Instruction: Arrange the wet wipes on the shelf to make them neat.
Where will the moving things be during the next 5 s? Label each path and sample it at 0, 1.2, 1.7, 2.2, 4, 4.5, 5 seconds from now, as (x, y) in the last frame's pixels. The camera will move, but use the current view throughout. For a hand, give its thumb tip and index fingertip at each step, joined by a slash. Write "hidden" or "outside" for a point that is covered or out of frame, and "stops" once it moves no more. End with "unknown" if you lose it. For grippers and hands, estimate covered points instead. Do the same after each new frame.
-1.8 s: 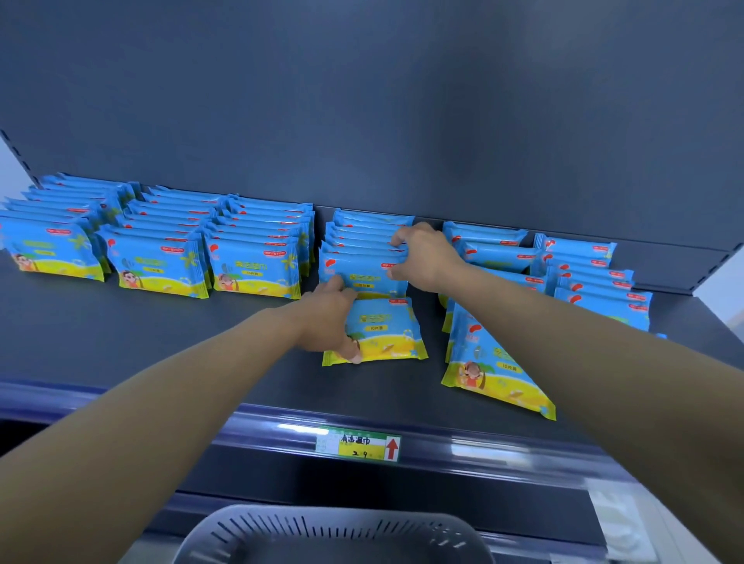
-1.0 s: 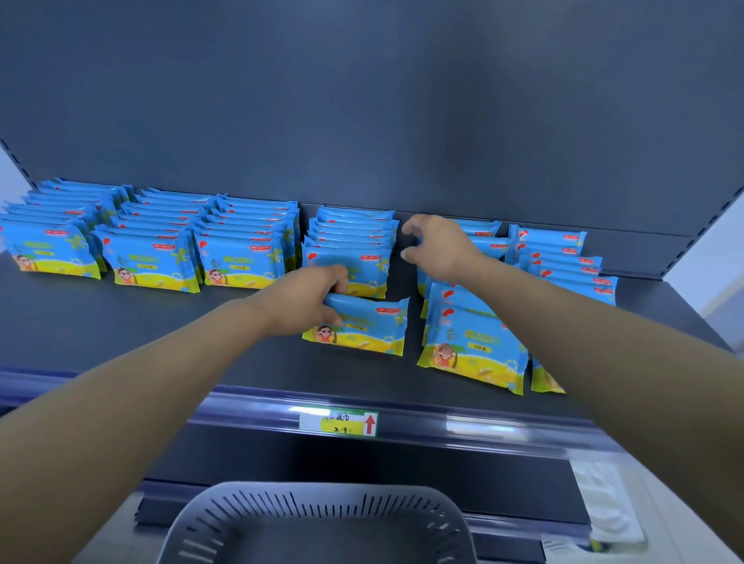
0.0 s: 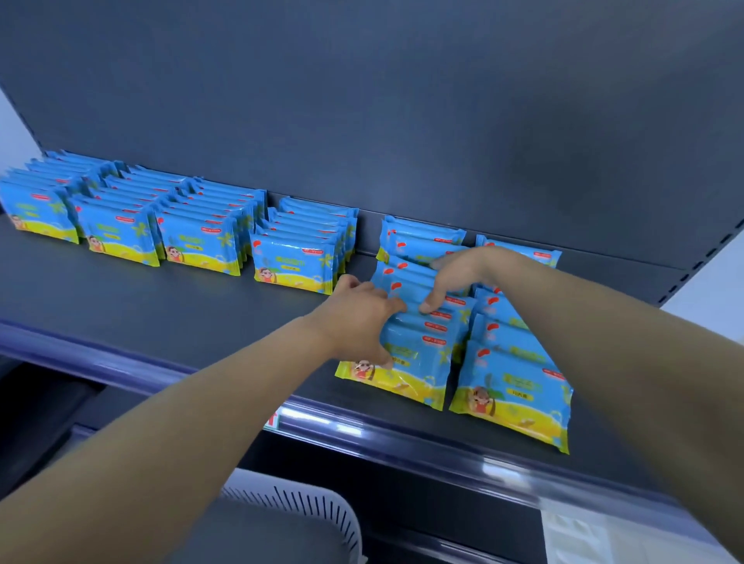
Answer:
blue and yellow wet wipes pack: (395, 361) (387, 348) (401, 309) (404, 309) (407, 310) (408, 312) (402, 316)
row of blue wet wipes packs: (416, 297) (410, 284) (418, 260) (418, 258) (419, 257) (415, 260) (407, 260)
left hand: (400, 361)/(407, 303) (389, 347)/(400, 289) (396, 310)/(402, 238) (402, 308)/(395, 240) (397, 318)/(406, 235) (388, 310)/(391, 242) (368, 305)/(370, 286)
right hand: (421, 307)/(433, 269) (412, 300)/(434, 266) (464, 232)/(465, 233) (455, 243)/(451, 241) (470, 237)/(465, 235) (440, 263)/(458, 268) (430, 272)/(438, 275)

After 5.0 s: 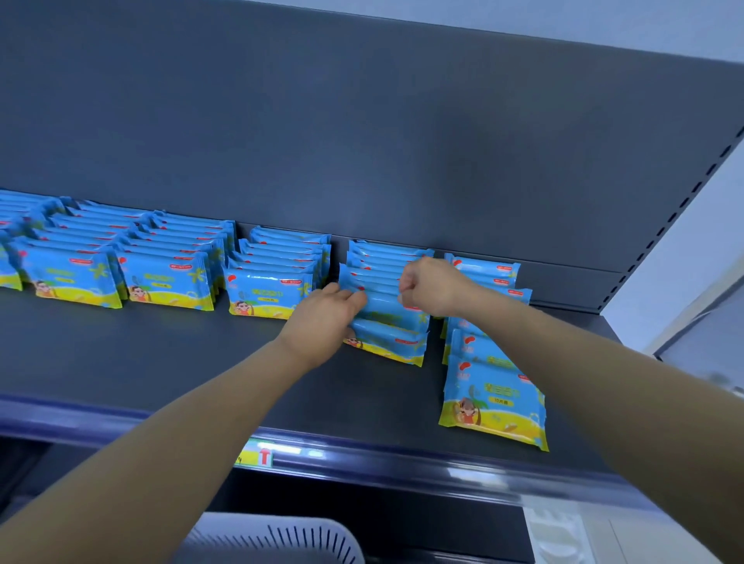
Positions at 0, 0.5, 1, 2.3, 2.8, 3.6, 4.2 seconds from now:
blue and yellow wet wipes pack: (384, 337) (277, 304) (275, 306) (270, 303) (258, 303) (251, 302) (251, 302)
row of blue wet wipes packs: (386, 285) (381, 295) (374, 295) (375, 294) (375, 295) (381, 294) (382, 294)
left hand: (350, 330)/(352, 312) (244, 305)/(238, 281) (260, 300)/(254, 264) (262, 302)/(249, 256) (310, 303)/(302, 254) (367, 325)/(346, 256) (371, 319)/(343, 249)
right hand: (408, 294)/(415, 296) (380, 307)/(376, 279) (380, 298)/(364, 275) (402, 316)/(391, 284) (382, 291)/(399, 267) (413, 284)/(412, 280) (429, 263)/(416, 258)

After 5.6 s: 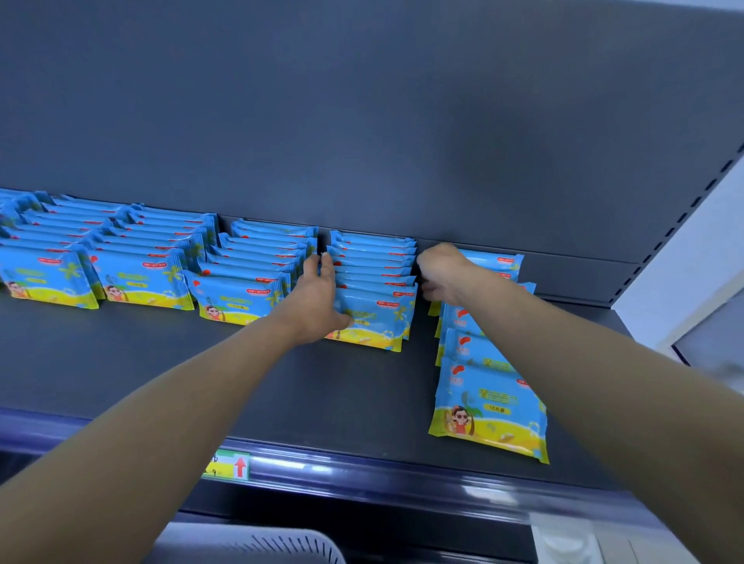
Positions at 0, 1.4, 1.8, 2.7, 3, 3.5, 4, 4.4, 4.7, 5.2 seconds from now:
row of blue wet wipes packs: (486, 355) (504, 335) (487, 301) (471, 297) (468, 298) (470, 296) (477, 297) stops
left hand: (353, 316)/(324, 247) (494, 379)/(495, 322) (473, 329)/(473, 284) (467, 325)/(464, 260) (461, 322)/(458, 258) (470, 325)/(459, 257) (466, 331)/(465, 258) (468, 331)/(464, 260) (466, 331)/(472, 262) (416, 326)/(418, 244)
right hand: (419, 266)/(411, 269) (505, 284)/(513, 280) (487, 272)/(480, 277) (488, 251)/(473, 269) (477, 254)/(478, 260) (476, 254)/(478, 264) (513, 244)/(502, 262) (518, 254)/(493, 268) (502, 279)/(490, 280) (480, 272)/(494, 237)

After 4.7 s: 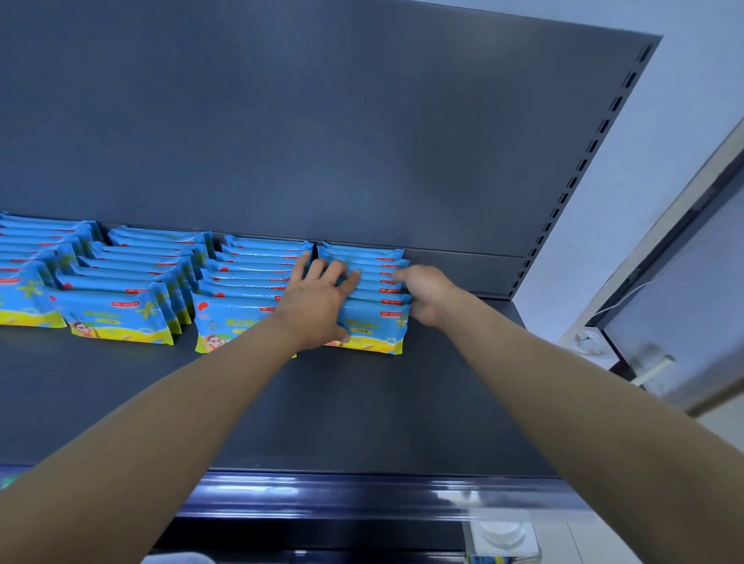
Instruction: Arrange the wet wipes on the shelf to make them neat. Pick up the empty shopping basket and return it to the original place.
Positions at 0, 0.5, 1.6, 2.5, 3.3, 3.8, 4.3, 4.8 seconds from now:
gray plastic shopping basket: (177, 559) (177, 559) (177, 559) (177, 559) (177, 559) (177, 559) (177, 559) outside
left hand: (357, 331)/(360, 262) (299, 330)/(300, 246) (255, 337)/(259, 264) (361, 317)/(362, 260) (261, 324)/(251, 265) outside outside outside
right hand: (392, 278)/(381, 279) (361, 271)/(379, 236) (356, 334)/(350, 273) (394, 254)/(392, 252) (315, 275)/(324, 238) (84, 461)/(106, 384) outside outside

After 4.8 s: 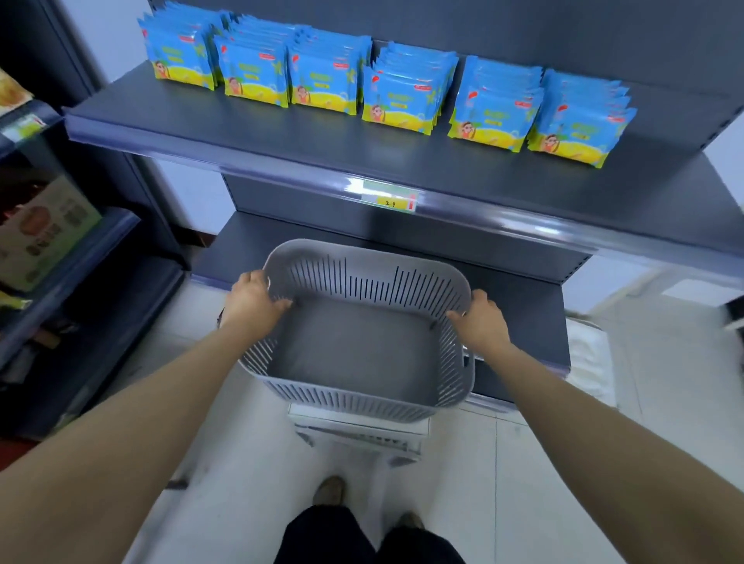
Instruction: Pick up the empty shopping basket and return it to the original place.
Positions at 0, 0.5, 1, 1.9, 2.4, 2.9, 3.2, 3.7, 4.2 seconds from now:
gray plastic shopping basket: (358, 335) (368, 337) (487, 388) outside outside outside hidden hidden hidden
left hand: (288, 299)/(264, 278) (271, 277)/(265, 291) (436, 280)/(429, 303) outside outside unknown
right hand: (449, 313)/(469, 305) (472, 313)/(460, 322) (654, 442)/(649, 441) outside unknown

